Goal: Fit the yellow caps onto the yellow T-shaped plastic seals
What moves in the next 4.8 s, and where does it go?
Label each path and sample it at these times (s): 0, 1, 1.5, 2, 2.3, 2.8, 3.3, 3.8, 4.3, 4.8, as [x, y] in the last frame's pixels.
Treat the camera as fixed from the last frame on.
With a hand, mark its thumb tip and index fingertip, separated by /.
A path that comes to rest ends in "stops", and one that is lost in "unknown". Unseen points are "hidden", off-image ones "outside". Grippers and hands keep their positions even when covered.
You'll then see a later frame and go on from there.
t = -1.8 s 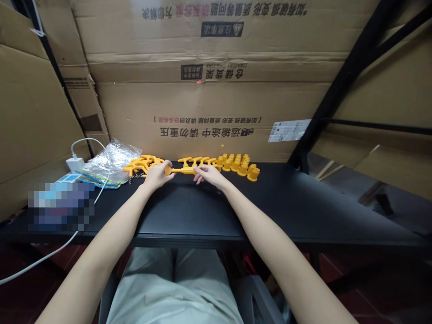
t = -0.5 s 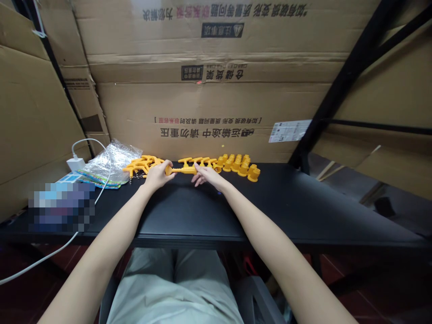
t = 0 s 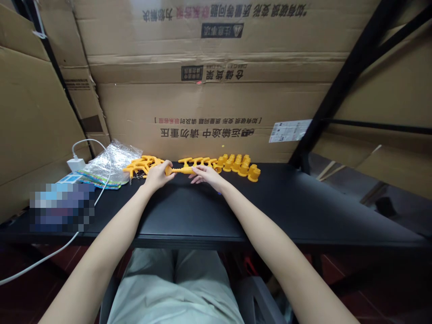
yellow T-shaped seal: [171, 170] [177, 156] [178, 160] stops
yellow cap: [189, 170] [181, 161] [178, 166] stops
yellow T-shaped seal: hidden hidden hidden hidden hidden [150, 172] [155, 171] [157, 172] [165, 170] [167, 171]
yellow cap: [254, 175] [254, 175] [254, 175] [255, 173] [252, 169] [217, 176] [203, 176] [202, 175] [199, 173] [198, 173]
left hand: [174, 173]/[172, 167] [166, 167]/[167, 160] [165, 167]/[167, 162] [165, 169]/[168, 169] [162, 167]/[163, 168] [151, 171]/[153, 170] [155, 173]/[160, 173] [154, 171]/[158, 169] [167, 171]/[168, 168] [170, 172]/[171, 169]
right hand: [190, 167]/[188, 171] [180, 164]/[179, 157] [178, 172]/[175, 163] [240, 157]/[241, 152] [250, 170]/[253, 166] [213, 179]/[215, 172] [200, 181]/[202, 180] [199, 181]/[201, 178] [199, 177]/[199, 173] [199, 177]/[198, 172]

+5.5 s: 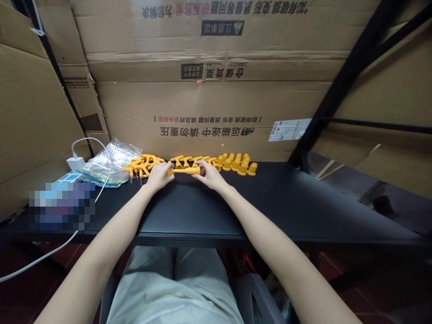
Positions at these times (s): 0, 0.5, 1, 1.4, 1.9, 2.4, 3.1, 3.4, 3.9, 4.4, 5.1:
right hand: [193, 176]/[193, 165] [197, 160]/[200, 176] [194, 163]/[196, 179] [193, 169]/[193, 165] [195, 163]/[195, 174] [196, 161]/[198, 173] [192, 169]/[198, 170] [194, 166]/[200, 172] [196, 160]/[202, 173] [193, 171]/[196, 169] [193, 164]/[199, 174]

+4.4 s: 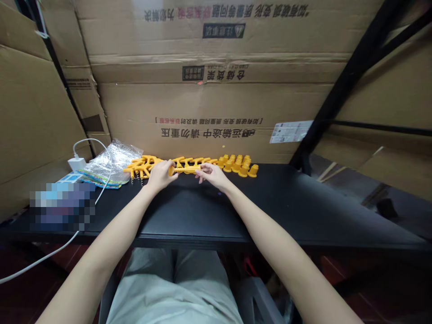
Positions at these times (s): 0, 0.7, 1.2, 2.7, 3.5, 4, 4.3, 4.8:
yellow T-shaped seal: [174, 170] [175, 170] [176, 171] [180, 168] [208, 158] stops
yellow cap: [192, 169] [192, 170] [193, 171] [196, 168] [216, 165] stops
left hand: [176, 173]/[174, 168] [177, 173]/[176, 168] [178, 174]/[176, 168] [181, 177]/[184, 160] [179, 178]/[183, 165] stops
right hand: [193, 172]/[197, 170] [194, 165]/[199, 175] [195, 163]/[198, 172] [201, 163]/[200, 167] [214, 169]/[216, 159] [212, 168]/[214, 161] [212, 168]/[214, 161] [247, 170]/[251, 161]

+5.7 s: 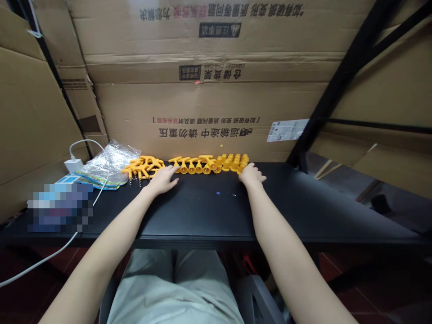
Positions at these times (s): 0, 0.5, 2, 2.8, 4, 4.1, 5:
yellow T-shaped seal: hidden [150, 172] [162, 169] [168, 171] stops
yellow cap: [244, 170] [212, 174] [190, 175] [191, 171] stops
left hand: [177, 179]/[181, 168] [150, 174]/[151, 173] [172, 174]/[174, 176] [172, 173]/[173, 155] [173, 174]/[175, 166] [174, 173]/[176, 166] [173, 175]/[176, 170]
right hand: [242, 173]/[249, 167] [207, 180]/[210, 176] [190, 179]/[187, 173] [190, 176]/[187, 170] [193, 175]/[192, 165] [193, 175]/[193, 167] [196, 162]/[199, 177]

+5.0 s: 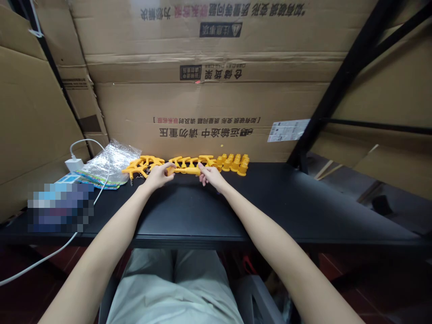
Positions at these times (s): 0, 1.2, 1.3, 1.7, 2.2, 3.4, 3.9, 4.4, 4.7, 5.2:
yellow T-shaped seal: [171, 170] [171, 169] [171, 169] [170, 167] [171, 168] [191, 150] [203, 156] stops
yellow cap: [193, 170] [190, 168] [190, 168] [190, 166] [190, 167] [208, 156] [208, 161] stops
yellow cap: [242, 169] [242, 169] [242, 169] [242, 169] [242, 169] [242, 169] [242, 169] [241, 168] [240, 169] [211, 176]
left hand: [173, 175]/[176, 170] [178, 174]/[174, 168] [178, 174]/[174, 168] [177, 172]/[173, 168] [177, 172]/[173, 168] [171, 168]/[170, 157] [167, 171]/[169, 170] [157, 170]/[161, 170] [149, 175]/[156, 171] [145, 174]/[149, 173]
right hand: [196, 162]/[199, 177] [195, 166]/[197, 172] [195, 164]/[196, 172] [195, 171]/[193, 161] [194, 168]/[193, 166] [212, 153]/[216, 154] [208, 167]/[202, 158] [235, 162]/[239, 153] [240, 172]/[244, 164] [205, 183]/[209, 179]

